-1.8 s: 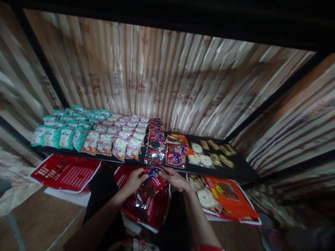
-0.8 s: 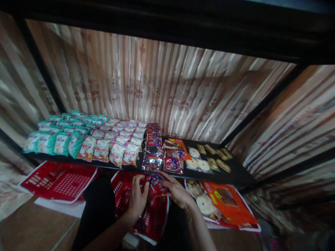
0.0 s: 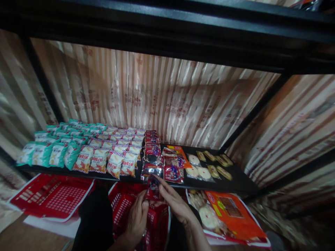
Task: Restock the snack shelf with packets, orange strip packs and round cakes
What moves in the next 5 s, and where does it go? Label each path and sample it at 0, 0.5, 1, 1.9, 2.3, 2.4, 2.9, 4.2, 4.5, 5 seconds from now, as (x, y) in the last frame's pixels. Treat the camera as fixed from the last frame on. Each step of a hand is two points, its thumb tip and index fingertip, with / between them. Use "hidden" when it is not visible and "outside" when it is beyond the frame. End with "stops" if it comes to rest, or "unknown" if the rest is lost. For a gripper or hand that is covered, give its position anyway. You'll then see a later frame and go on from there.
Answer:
red foil snack packet: (154, 191) (150, 187) (161, 182) (158, 148) (154, 139) (153, 138) (152, 137) stops
left hand: (146, 202)/(147, 193) (147, 190)/(151, 192) (159, 188)/(160, 185) (158, 150)/(155, 146) (155, 143)/(153, 138) (154, 143)/(154, 140) (151, 142)/(153, 143) (152, 140)/(154, 140) stops
right hand: (160, 186)/(154, 177) (160, 186)/(157, 184) (169, 181)/(171, 185) (164, 154)/(163, 151) (161, 142)/(159, 141) (160, 141)/(158, 141) (156, 139)/(157, 143) (155, 138)/(156, 139) stops

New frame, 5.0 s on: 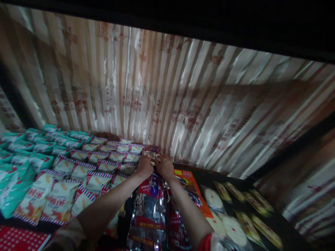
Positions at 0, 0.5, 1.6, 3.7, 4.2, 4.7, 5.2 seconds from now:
left hand: (150, 163)/(153, 161) (152, 178)/(159, 174) outside unknown
right hand: (156, 159)/(156, 158) (158, 174)/(154, 171) outside outside outside outside outside/(168, 250)

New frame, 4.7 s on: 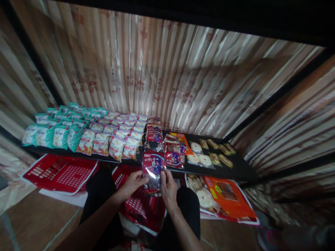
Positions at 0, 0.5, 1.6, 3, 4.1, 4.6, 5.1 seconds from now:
red foil snack packet: (153, 172) (158, 157) (160, 141) (157, 120) (155, 122) stops
left hand: (150, 178)/(151, 176) (156, 161)/(154, 164) (158, 141)/(158, 141) unknown
right hand: (163, 173)/(160, 174) (167, 161)/(166, 157) (167, 143)/(170, 138) (164, 121)/(163, 119) (162, 125)/(159, 126) (160, 123)/(159, 123) (152, 122)/(153, 119)

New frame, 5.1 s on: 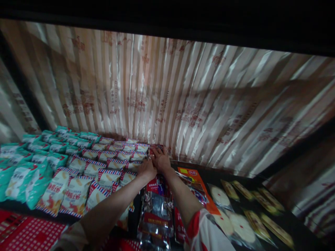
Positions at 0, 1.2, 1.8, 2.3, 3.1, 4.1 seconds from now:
red foil snack packet: (155, 152) (157, 154) (157, 153) (157, 153) (156, 153) (156, 164)
right hand: (152, 156)/(153, 150) (152, 158)/(154, 153) (152, 158)/(154, 153) (152, 158)/(154, 153) (154, 156)/(156, 152) (154, 197)/(150, 189)

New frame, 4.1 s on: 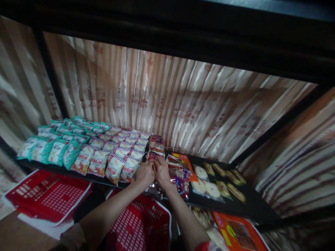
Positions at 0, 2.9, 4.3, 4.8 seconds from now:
red foil snack packet: hidden (140, 239) (151, 199) (158, 189)
right hand: (154, 165)/(152, 161) (144, 220)/(147, 228) (162, 188)/(162, 186) (167, 182)/(174, 173)

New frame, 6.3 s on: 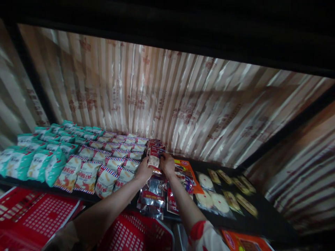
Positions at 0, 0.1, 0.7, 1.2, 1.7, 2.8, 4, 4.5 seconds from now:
left hand: (153, 167)/(151, 158) (153, 165)/(151, 157) (152, 165)/(150, 159) (150, 166)/(150, 158) (149, 168)/(151, 161) (153, 179)/(151, 163) stops
right hand: (163, 158)/(161, 153) (162, 156)/(160, 152) (160, 155)/(159, 152) (155, 153)/(157, 150) (149, 154)/(153, 149) (148, 155)/(153, 150) (149, 155)/(153, 149) (151, 155)/(155, 150)

